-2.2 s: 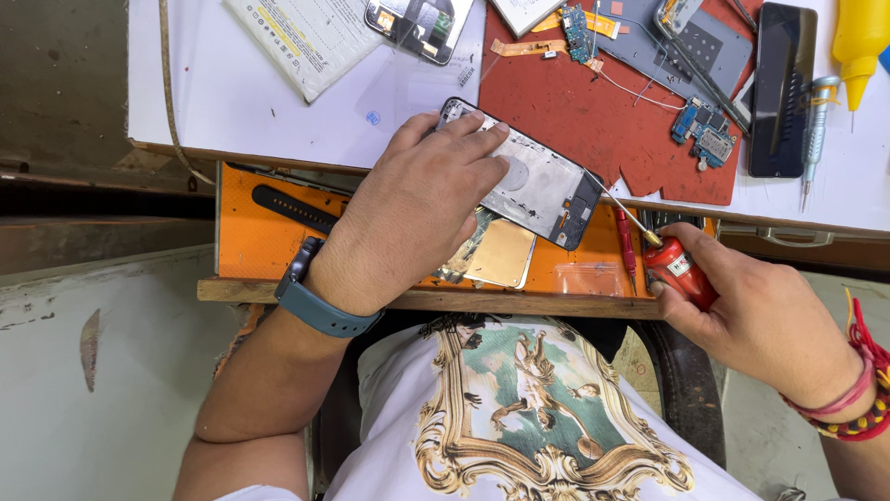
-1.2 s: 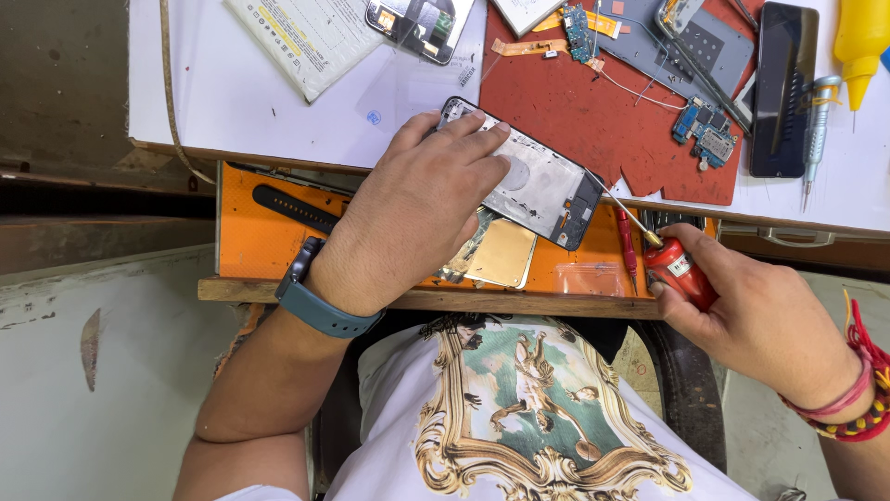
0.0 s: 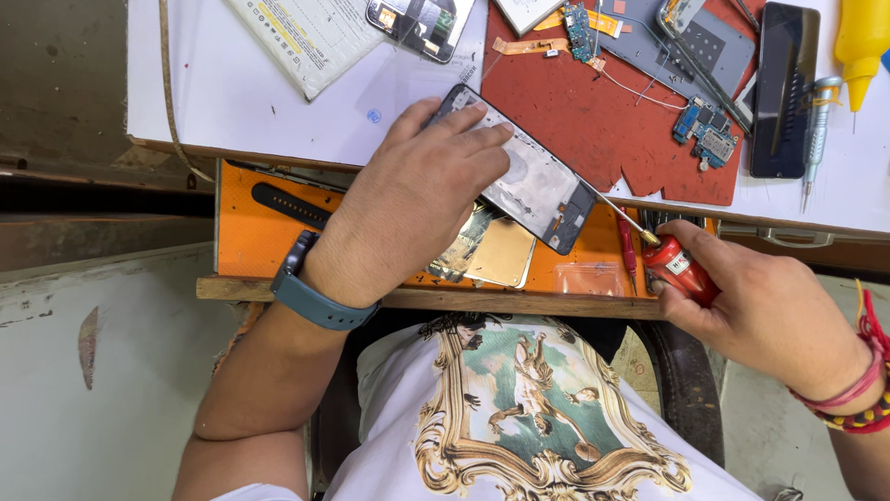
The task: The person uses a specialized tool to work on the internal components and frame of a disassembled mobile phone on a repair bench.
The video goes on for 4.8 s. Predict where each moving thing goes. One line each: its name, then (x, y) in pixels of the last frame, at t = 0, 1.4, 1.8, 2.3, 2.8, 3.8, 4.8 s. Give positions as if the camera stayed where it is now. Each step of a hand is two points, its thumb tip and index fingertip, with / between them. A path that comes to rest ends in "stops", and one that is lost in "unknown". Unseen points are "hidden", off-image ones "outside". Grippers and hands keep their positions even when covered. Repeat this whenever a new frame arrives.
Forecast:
red rotary glue remover tool: (667, 259) (623, 243) (621, 239) (619, 233) (611, 231) (619, 240) (627, 244)
right hand: (660, 292)/(674, 227) (617, 278)/(625, 209) (617, 274)/(620, 207) (613, 266)/(621, 198) (605, 264)/(609, 201) (615, 276)/(619, 204) (621, 278)/(632, 208)

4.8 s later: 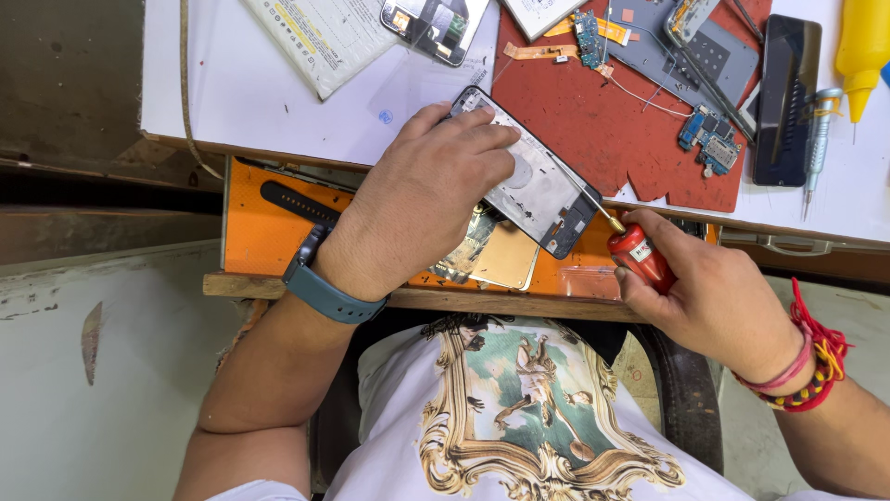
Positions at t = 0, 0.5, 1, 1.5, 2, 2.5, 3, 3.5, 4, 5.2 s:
red rotary glue remover tool: (631, 246) (624, 234) (622, 229) (616, 219) (615, 220) (604, 214) (606, 214) (594, 207) (600, 197) (603, 203)
left hand: (470, 178)/(504, 170) (466, 180)/(501, 172) (474, 181)/(484, 181) stops
right hand: (625, 279)/(636, 212) (619, 266)/(630, 201) (614, 263)/(623, 195) (613, 255)/(621, 186) (613, 256)/(622, 186) (604, 251)/(609, 179) (599, 250)/(611, 179) (598, 243)/(597, 168) (600, 236)/(607, 162) (601, 238)/(606, 170)

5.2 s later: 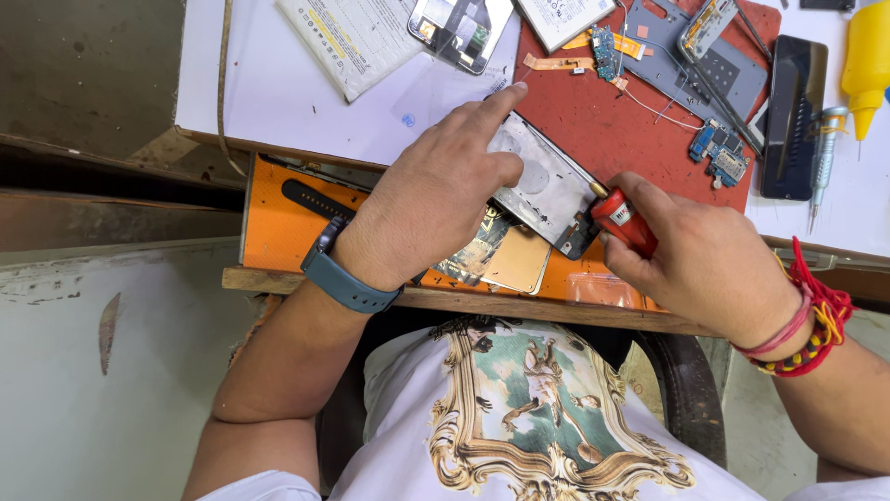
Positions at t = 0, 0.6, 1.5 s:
disassembled phone frame: (537, 174) (535, 175) (525, 188)
red rotary glue remover tool: (613, 210) (621, 224) (646, 272)
left hand: (497, 183)/(503, 184) (487, 182)/(500, 182) (497, 223)/(492, 140)
right hand: (611, 244)/(617, 179) (617, 259)/(630, 194) (634, 298)/(649, 249)

